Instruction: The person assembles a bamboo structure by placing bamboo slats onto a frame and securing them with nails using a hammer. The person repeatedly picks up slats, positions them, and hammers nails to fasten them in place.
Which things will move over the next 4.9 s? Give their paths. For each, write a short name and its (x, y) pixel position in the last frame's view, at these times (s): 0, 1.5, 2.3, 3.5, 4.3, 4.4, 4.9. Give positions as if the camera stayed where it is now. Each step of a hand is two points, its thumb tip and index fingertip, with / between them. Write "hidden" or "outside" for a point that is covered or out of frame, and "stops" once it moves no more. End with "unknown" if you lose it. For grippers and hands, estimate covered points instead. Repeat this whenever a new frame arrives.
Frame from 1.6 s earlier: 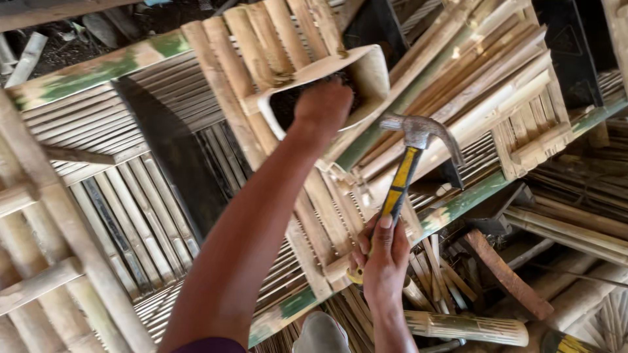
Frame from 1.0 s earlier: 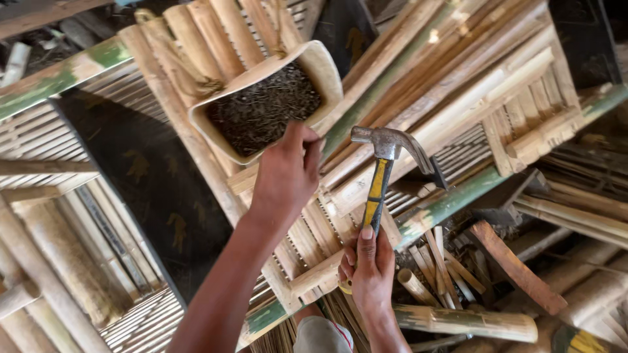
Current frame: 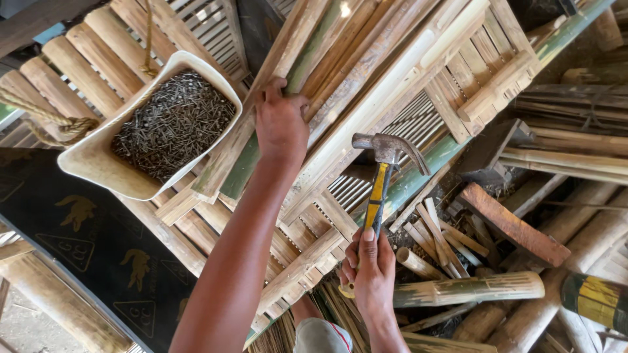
claw hammer with yellow and black handle: (378, 188) outside outside outside outside outside outside
green bamboo slat: (289, 90) outside outside stops
left hand: (296, 111)/(305, 105) outside outside outside outside outside outside
right hand: (372, 233)/(355, 241) outside outside outside outside outside outside

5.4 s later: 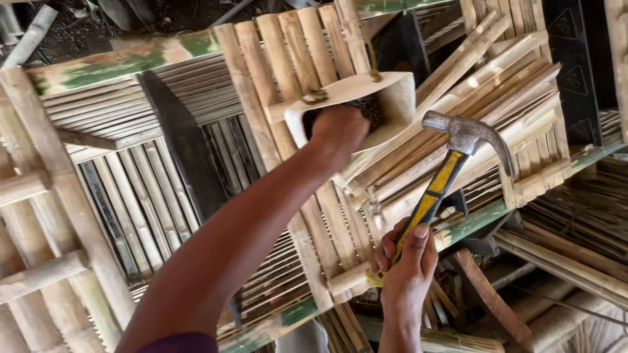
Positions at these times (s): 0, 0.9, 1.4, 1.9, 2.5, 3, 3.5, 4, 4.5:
claw hammer with yellow and black handle: (436, 188) (212, 154) outside outside outside outside outside (106, 141) (426, 175)
left hand: (347, 138)/(351, 139) (225, 156)/(211, 131) outside outside outside outside outside (16, 176)/(3, 159) (342, 123)/(344, 125)
right hand: (426, 226)/(398, 232) (231, 212)/(227, 217) outside outside outside outside outside (131, 192)/(145, 203) (419, 211)/(395, 217)

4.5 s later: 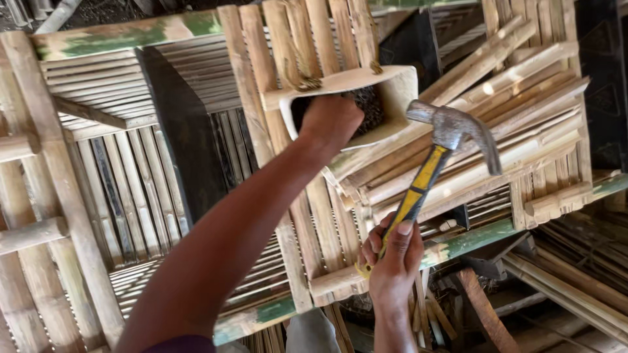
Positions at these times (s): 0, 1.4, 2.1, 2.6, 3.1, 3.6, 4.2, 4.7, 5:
claw hammer with yellow and black handle: (420, 184) outside (10, 332) outside outside outside (331, 174) (401, 176) (391, 162)
left hand: (342, 123)/(344, 125) outside outside outside outside outside (257, 162)/(263, 144) (307, 125)/(306, 128) (326, 112)/(326, 114)
right hand: (407, 223)/(382, 227) outside/(53, 342) (38, 336)/(69, 321) outside outside outside/(48, 351) (332, 214)/(318, 224) (404, 213)/(384, 223) (394, 205)/(376, 216)

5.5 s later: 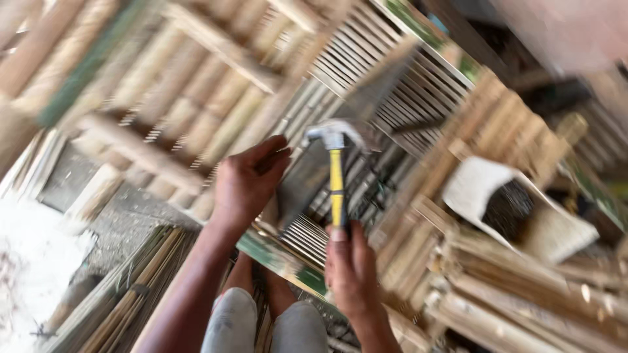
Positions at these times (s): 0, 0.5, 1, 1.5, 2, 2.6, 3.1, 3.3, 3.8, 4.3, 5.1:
claw hammer with yellow and black handle: (338, 186) (130, 131) (86, 106) (108, 118) (112, 112) (355, 211) (496, 350) outside outside (392, 179) (359, 174)
brown bamboo slat: (590, 277) (590, 277) (590, 277) (590, 277) (590, 277) (590, 277) (590, 277) (563, 274) (541, 277) (398, 122) (340, 121)
left hand: (283, 155)/(283, 140) (56, 99)/(46, 88) (72, 105)/(54, 87) (71, 121)/(53, 101) (53, 129)/(8, 103) (275, 163)/(285, 146) (495, 295)/(506, 286) (519, 278)/(533, 262) (511, 270)/(529, 262) (377, 108)/(366, 77) (343, 119)/(339, 113)
right hand: (341, 233)/(329, 237) (147, 168)/(168, 175) (106, 147)/(134, 156) (103, 151)/(122, 151) (110, 152)/(133, 154) (329, 240)/(320, 237) outside/(446, 352) outside (499, 344)/outside (357, 207)/(366, 214) (322, 185)/(329, 183)

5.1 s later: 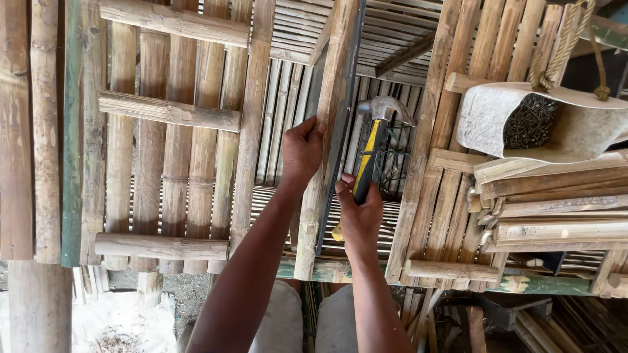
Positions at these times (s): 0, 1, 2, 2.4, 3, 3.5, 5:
claw hammer with yellow and black handle: (369, 157) (421, 153) (465, 224) (590, 249) (611, 249) (480, 166) (467, 156)
brown bamboo slat: (327, 123) (251, 144) (481, 154) (605, 213) (604, 197) stops
pale bamboo slat: (569, 164) (569, 164) (569, 164) (544, 144) (586, 161) (313, 132) (323, 115)
left hand: (328, 115)/(321, 108) (303, 114)/(309, 107) (423, 187)/(433, 174) (530, 180)/(554, 166) (587, 179)/(588, 176) (340, 146)/(349, 133) (330, 137)/(311, 143)
right hand: (340, 186)/(345, 179) (401, 187)/(417, 192) (410, 231)/(414, 232) (545, 235)/(545, 234) (552, 248)/(560, 242) (467, 212)/(472, 204) (424, 200)/(439, 195)

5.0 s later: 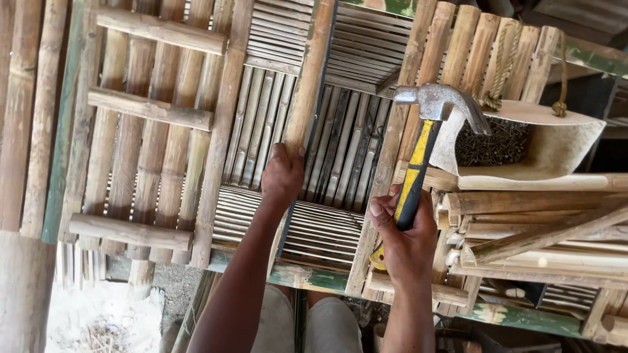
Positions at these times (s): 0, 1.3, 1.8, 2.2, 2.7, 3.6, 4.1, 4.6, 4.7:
claw hammer with yellow and black handle: (417, 167) (509, 243) (400, 108) (365, 17) (368, 21) (338, 7) (418, 88) (552, 227) (545, 235)
left hand: (303, 143)/(287, 148) (482, 142)/(469, 140) outside outside outside outside/(316, 5) (349, 68)/(355, 50) (462, 138)/(463, 136) (457, 140)/(460, 136)
right hand: (373, 207)/(390, 204) (473, 271)/(460, 266) (386, 158)/(375, 154) (359, 65)/(354, 83) (357, 49)/(359, 75) (335, 25)/(342, 45) (397, 133)/(387, 143) (524, 264)/(492, 263) (519, 274)/(488, 271)

